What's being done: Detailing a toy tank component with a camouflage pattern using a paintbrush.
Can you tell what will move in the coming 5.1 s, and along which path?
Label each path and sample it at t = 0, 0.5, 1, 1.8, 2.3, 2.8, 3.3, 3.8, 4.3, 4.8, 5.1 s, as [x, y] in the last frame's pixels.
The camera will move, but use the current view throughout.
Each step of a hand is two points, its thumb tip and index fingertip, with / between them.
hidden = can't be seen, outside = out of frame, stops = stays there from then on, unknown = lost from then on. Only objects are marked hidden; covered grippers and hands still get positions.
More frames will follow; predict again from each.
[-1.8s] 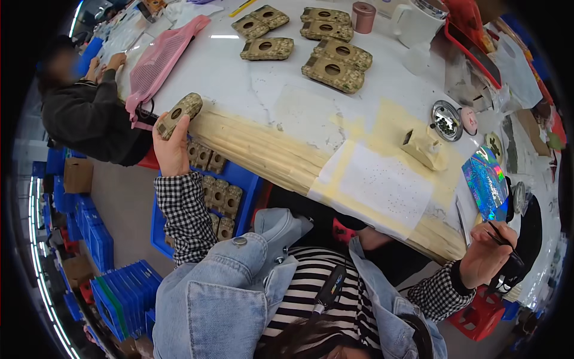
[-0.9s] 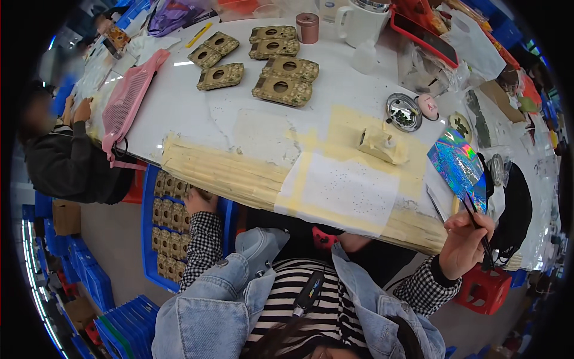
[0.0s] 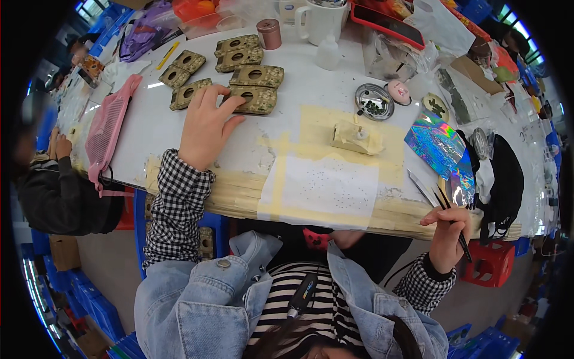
camouflage toy tank hull: [249, 100] [291, 171] [331, 185] [321, 170] [312, 165] [314, 165] [316, 167] [318, 169] [319, 171] [319, 174] [324, 177]
black tweezers: [454, 224] [411, 217] [402, 209] [405, 195] [388, 153] [385, 152] [413, 188] [401, 197] [407, 204] [403, 207] [400, 204]
thin applicator with yellow handle: hidden hidden hidden hidden [369, 127] [361, 126] [374, 185] [363, 195] [369, 201] [365, 203] [364, 196]
left hand: [241, 117]/[241, 97] [274, 191]/[281, 166] [320, 222]/[270, 112] [282, 153]/[333, 151] [277, 154]/[319, 147] [273, 152]/[321, 144] [286, 152]/[323, 137] [284, 152]/[326, 140] [288, 156]/[325, 140] [288, 158]/[326, 142] [292, 160]/[326, 144]
right hand: [463, 227]/[440, 212] [365, 248]/[394, 214] [340, 223]/[386, 204] [387, 174]/[391, 176] [370, 136]/[378, 125] [368, 133]/[375, 126] [385, 184]/[385, 170] [372, 196]/[372, 182] [381, 202]/[379, 189] [376, 206]/[375, 192] [373, 194]/[372, 182]

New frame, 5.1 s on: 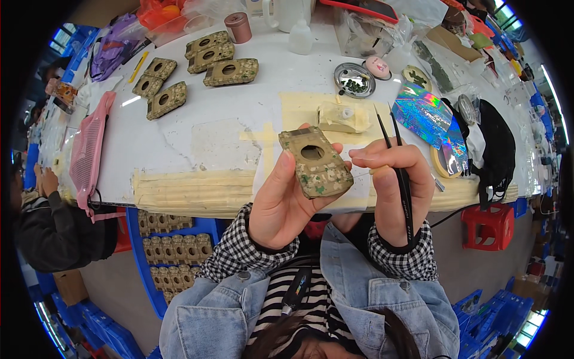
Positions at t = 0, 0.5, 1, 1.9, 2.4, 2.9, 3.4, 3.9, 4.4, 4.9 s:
camouflage toy tank hull: [316, 162] [319, 163] [318, 163] [271, 156] [258, 154] [263, 156] [268, 158] [271, 158] [275, 159] [306, 160]
black tweezers: [400, 178] [391, 175] [388, 174] [388, 131] [388, 164] [379, 156] [377, 156] [376, 155] [382, 153] [400, 169]
thin applicator with yellow handle: [361, 174] [349, 172] [347, 170] [340, 102] stops
left hand: [280, 150]/[313, 128] [283, 151]/[312, 129] [288, 151]/[310, 129] [228, 154]/[271, 126] [215, 155]/[262, 124] unknown
right hand: [371, 171]/[368, 158] [355, 172]/[358, 159] [350, 171]/[355, 156] [371, 114]/[374, 98] [366, 161]/[364, 148] [357, 153]/[351, 149] unknown

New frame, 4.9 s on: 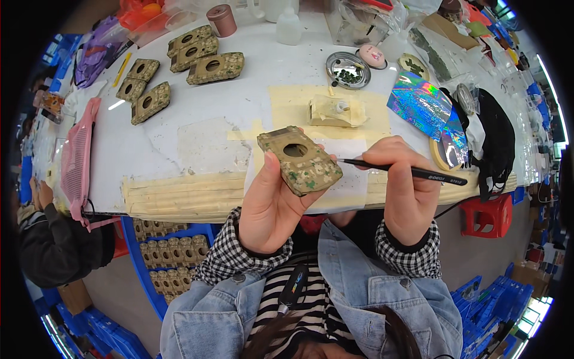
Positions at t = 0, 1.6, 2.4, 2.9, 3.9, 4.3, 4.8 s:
black tweezers: [402, 171] [385, 192] [382, 193] hidden hidden [389, 188] [384, 136]
thin applicator with yellow handle: [333, 94] [333, 94] [333, 94] [333, 94] [333, 94] [333, 94] [347, 108]
right hand: [390, 164]/[369, 153] [351, 191]/[341, 174] [348, 190]/[337, 174] unknown

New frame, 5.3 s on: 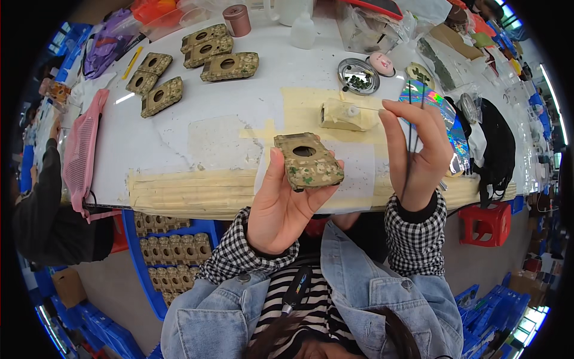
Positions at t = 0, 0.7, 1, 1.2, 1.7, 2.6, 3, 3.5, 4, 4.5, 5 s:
black tweezers: [413, 139] [387, 160] [386, 160] [386, 159] [404, 133] [409, 178] stops
thin applicator with yellow handle: [370, 109] [341, 156] [340, 156] [339, 156] [369, 106] [344, 99] stops
right hand: [381, 118]/[390, 107] [350, 151]/[351, 145] [349, 151]/[350, 144] [347, 150]/[350, 145] [381, 104]/[388, 104] [389, 173]/[381, 168] stops

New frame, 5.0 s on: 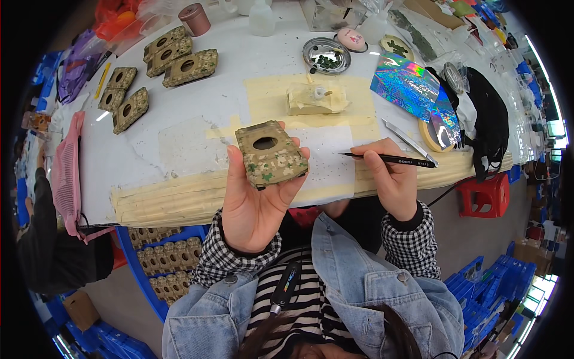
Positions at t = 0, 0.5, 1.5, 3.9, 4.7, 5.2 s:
camouflage toy tank hull: [271, 153] [288, 157] [295, 162] hidden [295, 161] [295, 160]
black tweezers: [389, 159] [413, 149] [384, 160] [378, 167] [377, 165] [376, 163]
left hand: [221, 149]/[279, 123] [239, 149]/[296, 131] [248, 151]/[304, 143] unknown
right hand: [367, 155]/[358, 152] [386, 147]/[371, 141] [330, 176]/[315, 164] [325, 180]/[314, 164] [325, 178]/[316, 164] [326, 175]/[314, 163]

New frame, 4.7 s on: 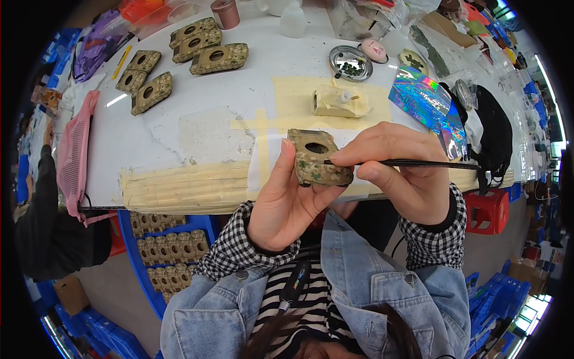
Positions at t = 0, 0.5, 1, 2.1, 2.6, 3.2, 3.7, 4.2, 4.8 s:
black tweezers: [402, 163] [401, 161] [428, 137] [391, 115] [397, 150] [390, 150] [395, 146] [390, 147] [394, 108]
thin applicator with yellow handle: [336, 86] [336, 86] [336, 86] [353, 93] [347, 150] [342, 149] [346, 144] [341, 147] [356, 88]
right hand: [355, 172]/[348, 158] [356, 169]/[346, 157] [435, 134]/[396, 119] [366, 95]/[371, 89] [357, 143]/[359, 138] [349, 142]/[354, 138] [360, 134]/[358, 129] [352, 137]/[353, 136] [370, 83]/[377, 82]

